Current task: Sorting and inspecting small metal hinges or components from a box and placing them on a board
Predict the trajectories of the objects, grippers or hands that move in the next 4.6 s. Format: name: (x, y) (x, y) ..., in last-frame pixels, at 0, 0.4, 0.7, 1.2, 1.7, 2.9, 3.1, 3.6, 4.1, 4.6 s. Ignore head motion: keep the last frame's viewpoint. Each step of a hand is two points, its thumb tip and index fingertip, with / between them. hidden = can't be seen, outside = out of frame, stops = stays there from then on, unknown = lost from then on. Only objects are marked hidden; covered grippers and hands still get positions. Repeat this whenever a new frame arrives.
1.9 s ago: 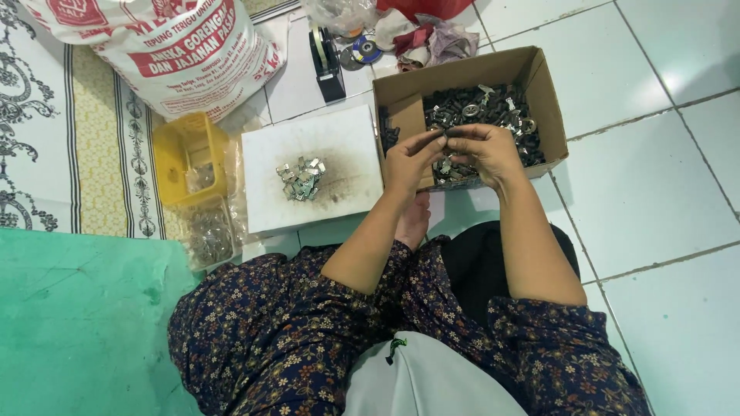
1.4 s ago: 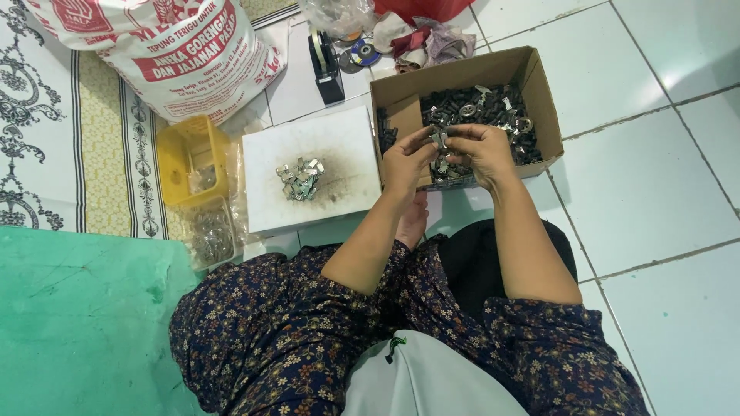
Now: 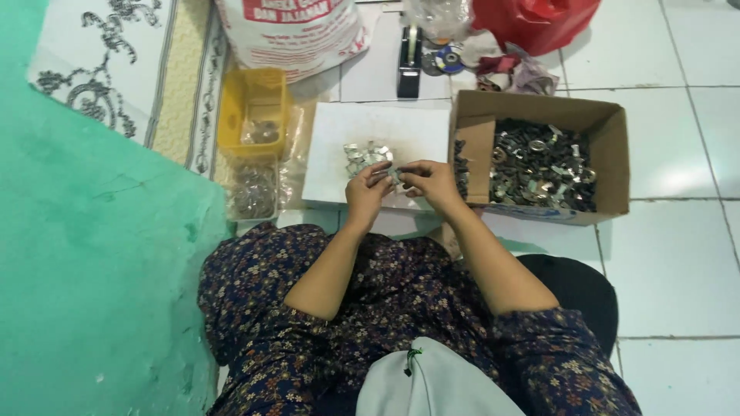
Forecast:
small metal hinge piece: (394, 176) (368, 146) (375, 142) hidden hidden hidden hidden hidden hidden hidden
small metal hinge piece: hidden hidden hidden hidden hidden (542, 172) (543, 156) (535, 155) (528, 147) (524, 150)
left hand: (393, 178)/(388, 162) (357, 160)/(359, 135) (356, 161)/(358, 139) (465, 166)/(471, 150) (535, 191)/(540, 191) (535, 173)/(530, 171) (532, 161)/(528, 159) (525, 150)/(517, 150) stops
right hand: (399, 179)/(403, 168) (380, 156)/(381, 148) (398, 156)/(395, 144) (511, 161)/(514, 149) (554, 197)/(545, 190) (543, 179)/(543, 175) (536, 168)/(537, 166) (539, 162)/(538, 161) (534, 161)/(537, 157) (527, 166)/(536, 160)

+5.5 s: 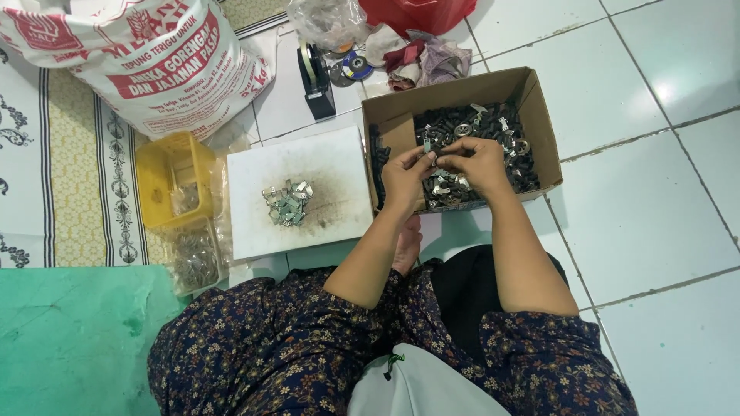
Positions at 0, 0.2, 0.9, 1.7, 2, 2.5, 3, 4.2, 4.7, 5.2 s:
small metal hinge piece: (429, 148) (426, 150) (331, 190) (303, 196) hidden hidden hidden hidden hidden hidden
small metal hinge piece: hidden hidden hidden hidden hidden hidden hidden (465, 143) (459, 145) (449, 148)
left hand: (432, 155)/(424, 149) (430, 157)/(422, 150) (341, 194)/(333, 187) (285, 202)/(282, 183) (329, 195)/(329, 179) (446, 175)/(453, 165) (455, 171)/(460, 157) (460, 151)/(454, 141) (456, 151)/(449, 138) (445, 145)/(439, 139)
right hand: (443, 161)/(446, 152) (442, 157)/(443, 153) (343, 188)/(352, 189) (342, 190)/(340, 182) (403, 176)/(403, 167) (478, 175)/(476, 164) (483, 168)/(489, 171) (466, 149)/(470, 139) (462, 152)/(464, 140) (453, 145)/(453, 137)

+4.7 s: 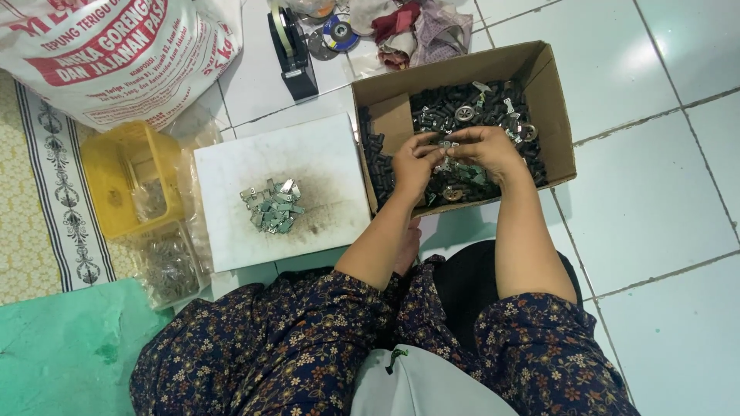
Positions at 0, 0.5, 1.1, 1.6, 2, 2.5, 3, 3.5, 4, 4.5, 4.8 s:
small metal hinge piece: (446, 144) (435, 150) (308, 202) (283, 192) hidden hidden hidden hidden hidden hidden hidden
small metal hinge piece: hidden hidden hidden hidden hidden hidden hidden hidden hidden (471, 162) (471, 146)
left hand: (442, 150)/(435, 135) (430, 147)/(424, 140) (300, 210)/(298, 198) (257, 238)/(254, 220) (275, 241)/(264, 218) (272, 237)/(267, 216) (294, 225)/(291, 205) (456, 177)/(462, 159) (460, 180)/(464, 161) (461, 176)/(463, 157) (467, 154)/(464, 140)
right hand: (449, 153)/(452, 138) (440, 148)/(439, 138) (315, 199)/(316, 187) (300, 194)/(286, 183) (279, 224)/(260, 215) (275, 224)/(260, 218) (352, 184)/(342, 170) (491, 166)/(493, 159) (495, 168)/(497, 166) (476, 169)/(480, 161) (474, 153)/(476, 144)

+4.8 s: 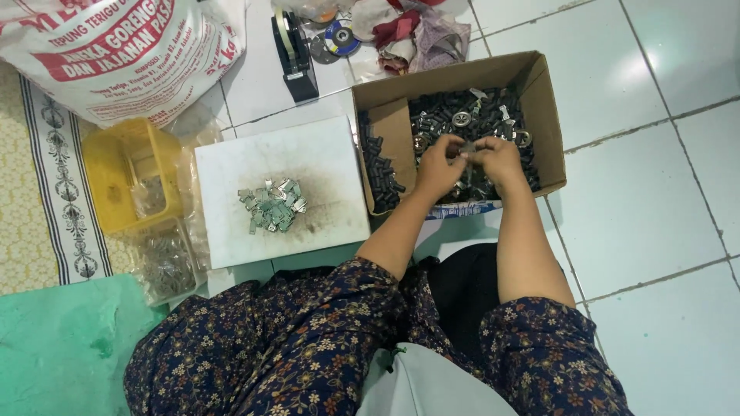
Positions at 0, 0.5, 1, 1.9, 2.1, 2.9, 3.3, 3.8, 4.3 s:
small metal hinge piece: (467, 150) (454, 159) (454, 157) (445, 151) (442, 151) (310, 222) (266, 216) hidden hidden
left hand: (463, 157)/(460, 144) (449, 158)/(448, 152) (448, 159)/(446, 152) (441, 155)/(435, 149) (439, 157)/(433, 147) (301, 235)/(299, 224) (249, 240)/(242, 218) (273, 247)/(264, 224) (280, 241)/(267, 217)
right hand: (469, 157)/(472, 148) (458, 158)/(462, 152) (459, 155)/(461, 151) (457, 155)/(458, 154) (452, 154)/(453, 154) (319, 225)/(322, 219) (289, 212)/(285, 199) (282, 232)/(266, 222) (285, 234)/(265, 221)

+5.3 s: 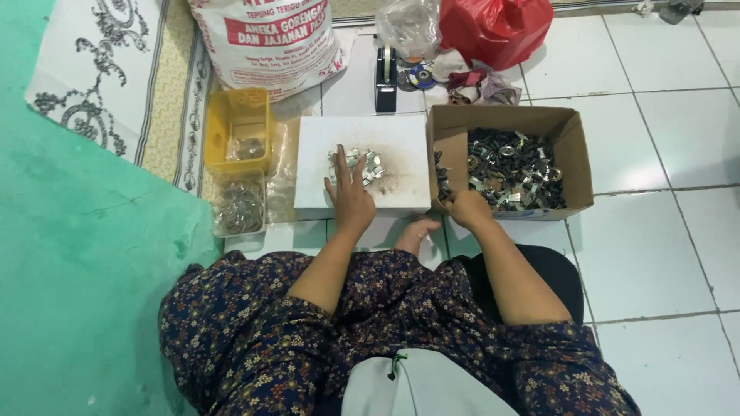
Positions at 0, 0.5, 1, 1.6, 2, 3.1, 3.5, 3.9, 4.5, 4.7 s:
small metal hinge piece: hidden hidden hidden (490, 190) (490, 182) (480, 164) (399, 180) (358, 159) hidden hidden
left hand: (361, 191)/(365, 157) (470, 187)/(477, 182) (467, 203)/(473, 193) (483, 192)/(487, 182) (489, 180)/(490, 167) (476, 168)/(478, 152) (393, 190)/(389, 170) (349, 175)/(342, 154) (353, 185)/(357, 171) (365, 184)/(373, 171)
right hand: (448, 203)/(449, 202) (517, 200)/(518, 196) (517, 203)/(521, 205) (499, 195)/(500, 192) (496, 191)/(497, 187) (484, 172)/(488, 162) (402, 188)/(401, 175) (374, 165)/(372, 148) (376, 181)/(369, 169) (409, 180)/(403, 167)

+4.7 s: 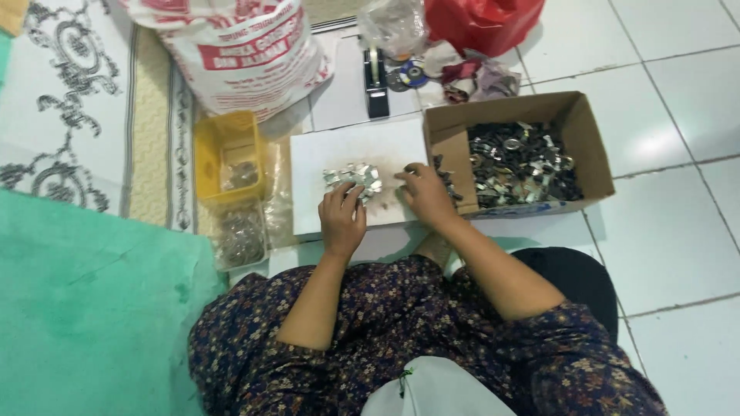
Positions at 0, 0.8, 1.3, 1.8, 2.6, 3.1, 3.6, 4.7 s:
small metal hinge piece: hidden hidden hidden (499, 179) (498, 165) (495, 163) (473, 151) (351, 175)
left hand: (358, 201)/(364, 188) (489, 187)/(495, 180) (484, 182)/(489, 179) (486, 190)/(489, 182) (494, 168)/(491, 158) (492, 171)/(488, 158) (468, 154)/(467, 141) (344, 196)/(342, 178)
right hand: (404, 189)/(396, 176) (518, 189)/(512, 177) (502, 192)/(501, 184) (501, 189)/(501, 184) (504, 167)/(504, 159) (500, 166)/(502, 156) (476, 159)/(481, 143) (363, 183)/(364, 168)

